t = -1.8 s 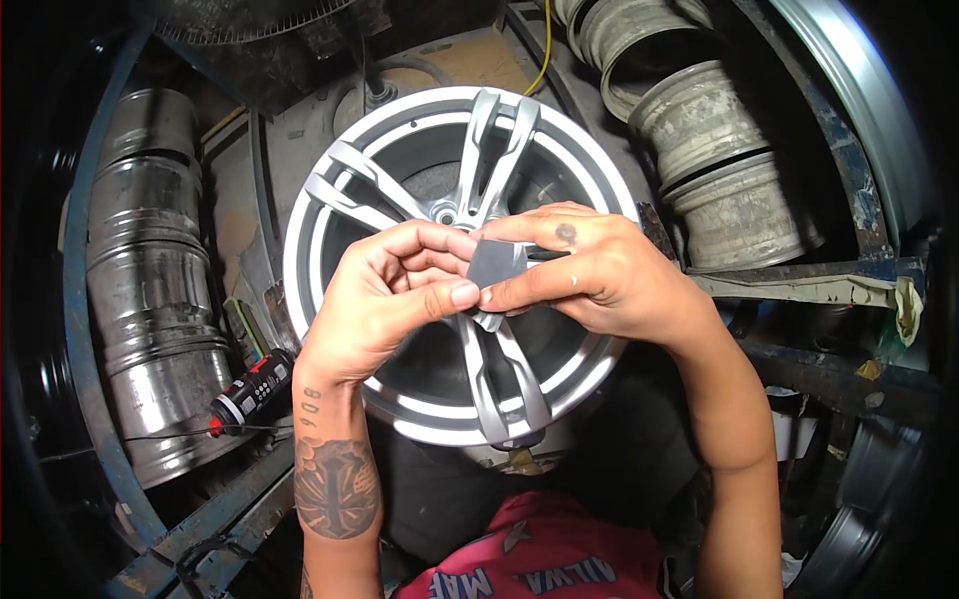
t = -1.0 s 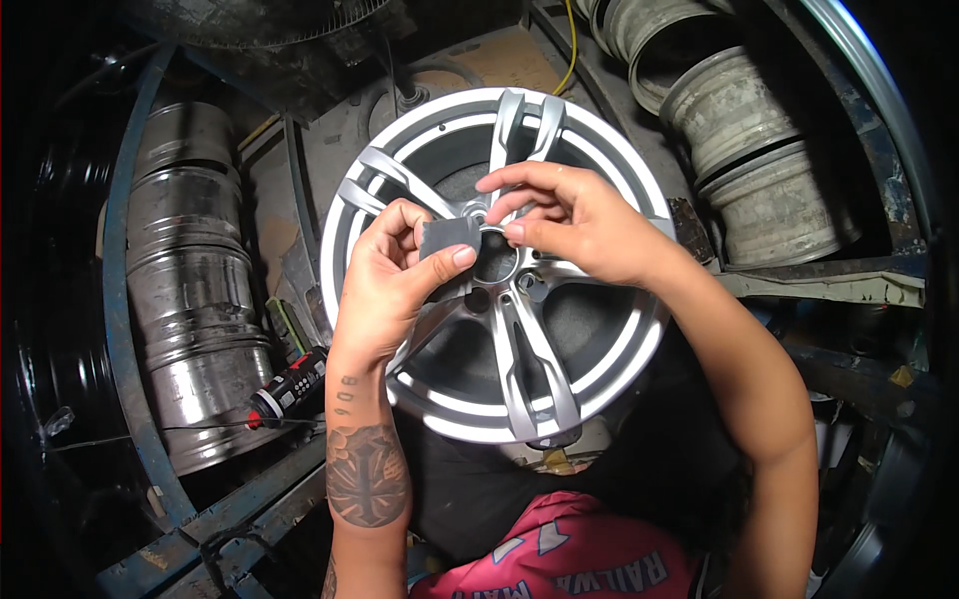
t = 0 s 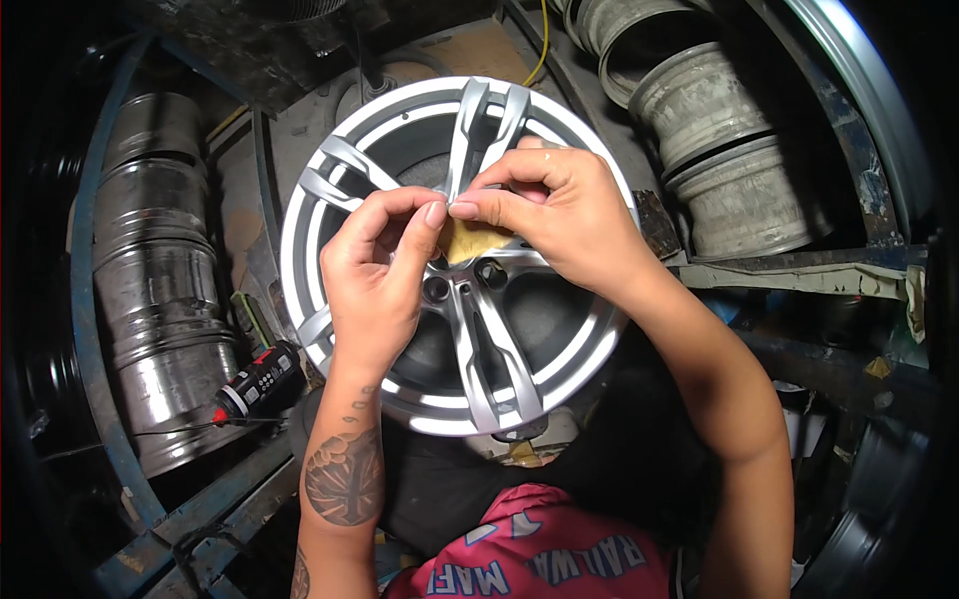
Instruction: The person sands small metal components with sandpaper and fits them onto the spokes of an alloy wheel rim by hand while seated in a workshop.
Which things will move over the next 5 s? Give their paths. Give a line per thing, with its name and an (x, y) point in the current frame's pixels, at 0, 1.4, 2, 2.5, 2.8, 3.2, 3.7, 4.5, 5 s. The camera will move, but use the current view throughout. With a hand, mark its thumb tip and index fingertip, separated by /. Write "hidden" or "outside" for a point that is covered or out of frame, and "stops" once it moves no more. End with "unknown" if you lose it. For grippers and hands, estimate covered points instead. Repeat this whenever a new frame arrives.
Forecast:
gray sandpaper piece with yellow backing: (472, 234) (468, 233) (439, 223) (438, 211) (443, 218) (454, 211) (448, 221) (441, 242) (529, 405)
left hand: (428, 208)/(437, 195) (441, 232)/(424, 221) (443, 230)/(424, 194) (447, 215)/(411, 169) (438, 213)/(418, 188) (463, 225)/(426, 156) (446, 224)/(409, 143) (414, 239)/(369, 151) (249, 191)/(253, 145)
right hand: (463, 211)/(473, 199) (467, 211)/(465, 208) (471, 208)/(459, 198) (464, 223)/(455, 208) (469, 221)/(458, 212) (476, 229)/(480, 215) (464, 241)/(472, 235) (458, 260)/(452, 240) (555, 415)/(540, 401)

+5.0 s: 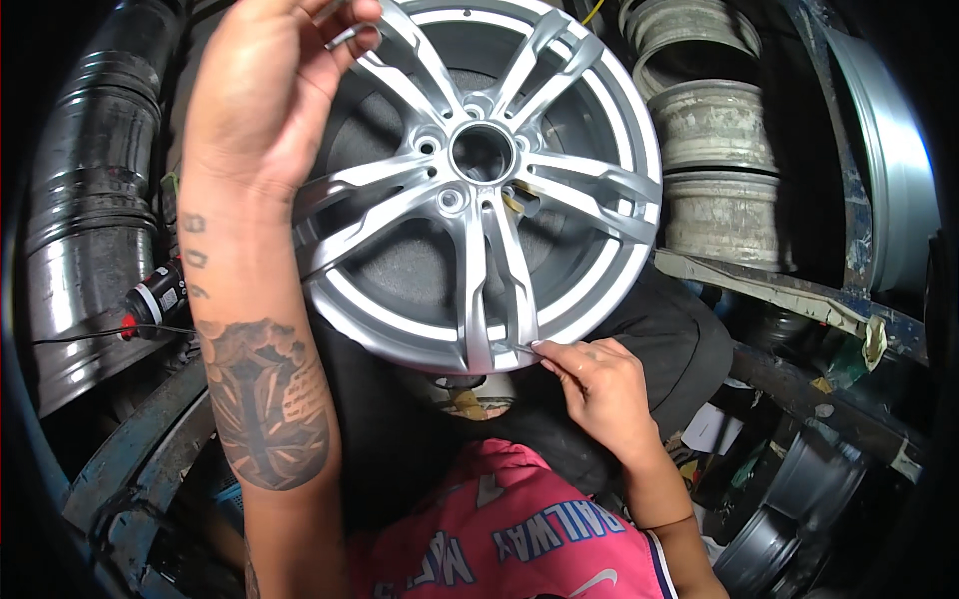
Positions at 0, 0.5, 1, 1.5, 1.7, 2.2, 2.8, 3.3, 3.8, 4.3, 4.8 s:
gray sandpaper piece with yellow backing: (527, 349) (510, 353) (507, 353) (507, 347) stops
left hand: outside (356, 14)/outside outside (207, 3)/outside (320, 14)/outside (340, 140)/(331, 76) (336, 145)/(330, 91) (328, 151)/(323, 99) (326, 149)/(324, 100) (318, 147)/(319, 103) (308, 139)/(311, 98)
right hand: (554, 364)/(543, 346) (535, 376)/(536, 370) (540, 378)/(536, 370) (551, 378)/(522, 349) stops

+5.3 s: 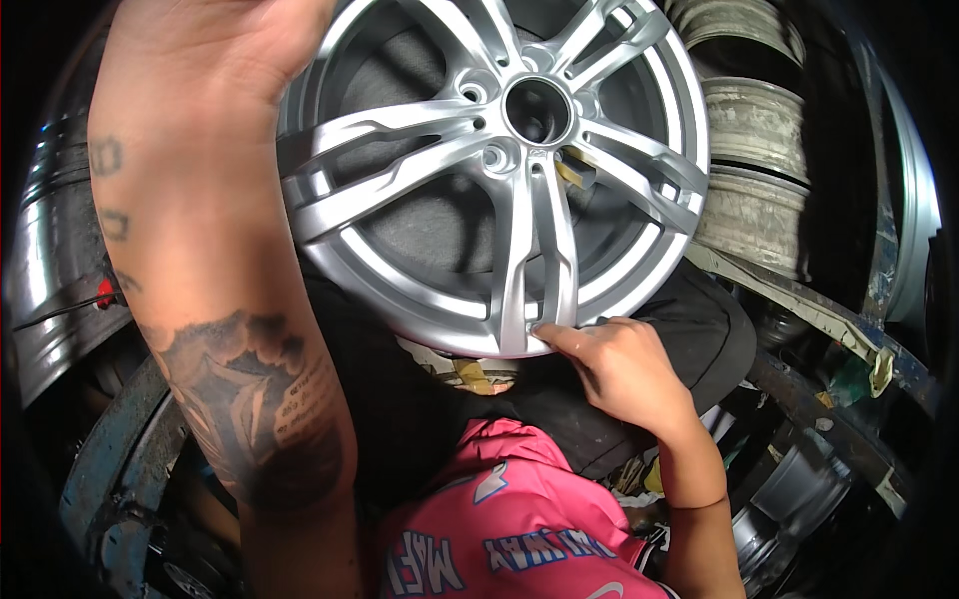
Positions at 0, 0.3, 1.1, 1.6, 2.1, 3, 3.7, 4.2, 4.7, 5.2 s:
gray sandpaper piece with yellow backing: (535, 328) (529, 330) (693, 158) (748, 166) (708, 140) (614, 216) (535, 329) stops
left hand: (346, 50)/(352, 12) (334, 46)/(343, 11) (691, 163)/(654, 175) (720, 140)/(714, 208) (713, 131)/(705, 85) (682, 62)/(642, 36) outside (554, 8)/outside outside outside
right hand: (580, 358)/(550, 331) (578, 356)/(544, 329) (703, 162)/(709, 138) (735, 184)/(728, 157) (686, 183)/(719, 191) (631, 243)/(619, 220) (566, 343)/(551, 335) (563, 342)/(552, 335) stops

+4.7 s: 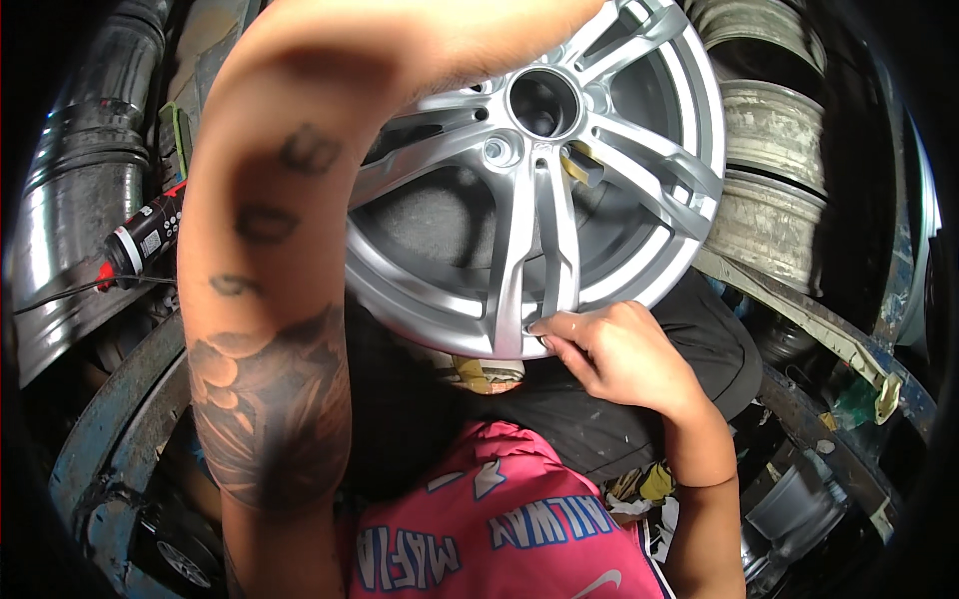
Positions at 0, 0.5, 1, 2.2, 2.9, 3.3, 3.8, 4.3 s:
left hand: outside outside outside (610, 13)/outside (613, 23)/outside (553, 45)/(606, 9) (557, 31)/(591, 9) (545, 41)/(578, 18)

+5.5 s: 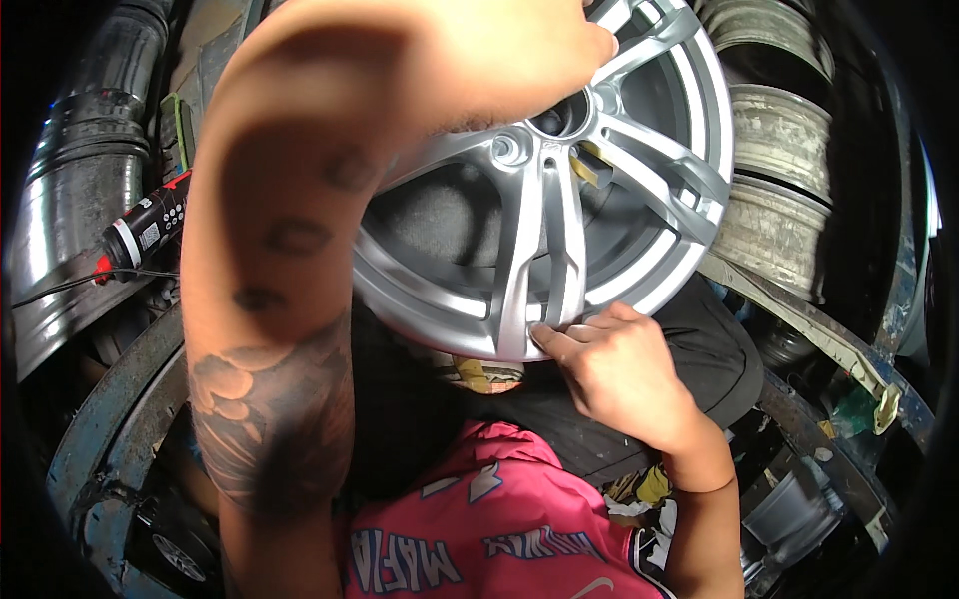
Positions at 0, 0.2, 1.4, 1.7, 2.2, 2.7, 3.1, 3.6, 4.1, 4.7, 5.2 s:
gray sandpaper piece with yellow backing: (533, 331) (528, 325) (535, 338) (671, 274) (694, 234) (676, 220) (721, 226) (707, 238) (655, 30) (237, 402) hidden
yellow-backed 1000-grit sandpaper piece: (590, 165) (590, 165) (590, 165) (590, 165) (590, 165) (590, 165) (590, 165) (590, 165) (590, 165) (647, 196) (638, 324)
left hand: (558, 30)/(629, 15) (557, 30)/(612, 16) (571, 38)/(619, 31) (641, 125)/(635, 86) (710, 232)/(693, 205) (688, 203)/(669, 190) (728, 150)/(683, 198) (695, 145)/(681, 191) (668, 21)/outside (218, 412)/(219, 396) (224, 399)/(221, 391)
right hand: (571, 365)/(547, 333) (566, 369)/(544, 334) (572, 379)/(549, 341) (659, 315)/(656, 274) (688, 253)/(677, 228) (675, 248)/(659, 220) (721, 257)/(737, 238) (715, 301)/(729, 292) (667, 190)/(669, 156) (651, 161)/(656, 147) (644, 232)/(642, 221)

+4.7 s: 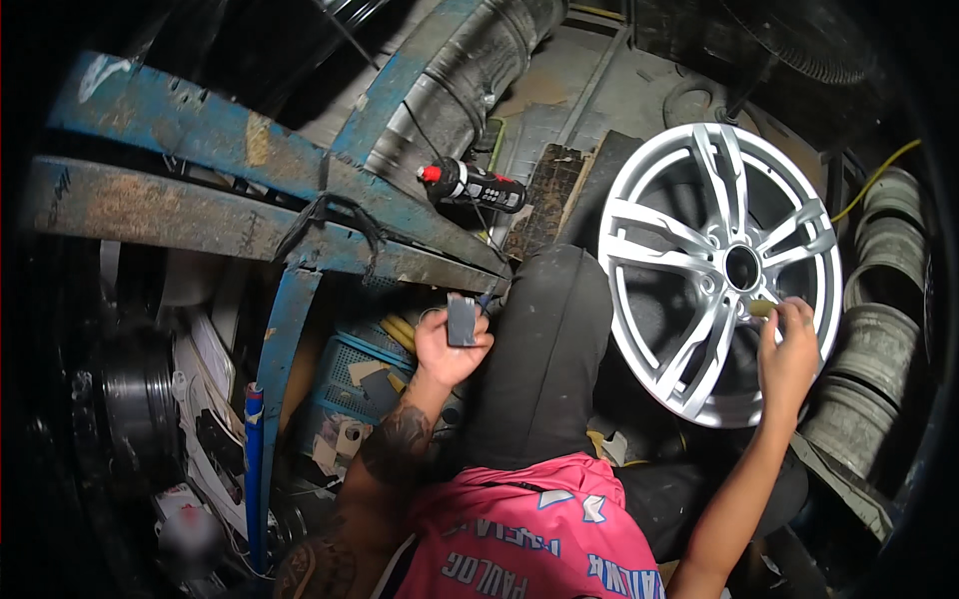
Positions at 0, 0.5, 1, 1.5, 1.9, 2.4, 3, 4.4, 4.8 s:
yellow-backed 1000-grit sandpaper piece: (763, 308) (743, 339) (773, 325) (777, 331) (782, 333) (778, 334) (778, 342) (775, 339) (768, 333)
left hand: (441, 314)/(454, 306) (434, 318)/(435, 313) (772, 326)/(781, 304) (777, 328)/(776, 309) (781, 319)/(781, 304) (779, 305)/(781, 297) stops
right hand: (775, 316)/(781, 311) (759, 343)/(760, 338) (787, 321)/(787, 311) (793, 335)/(799, 313) (797, 336)/(802, 323) (790, 332)/(792, 313) (792, 333)/(792, 318) (794, 330)/(788, 321) (787, 327)/(778, 315)

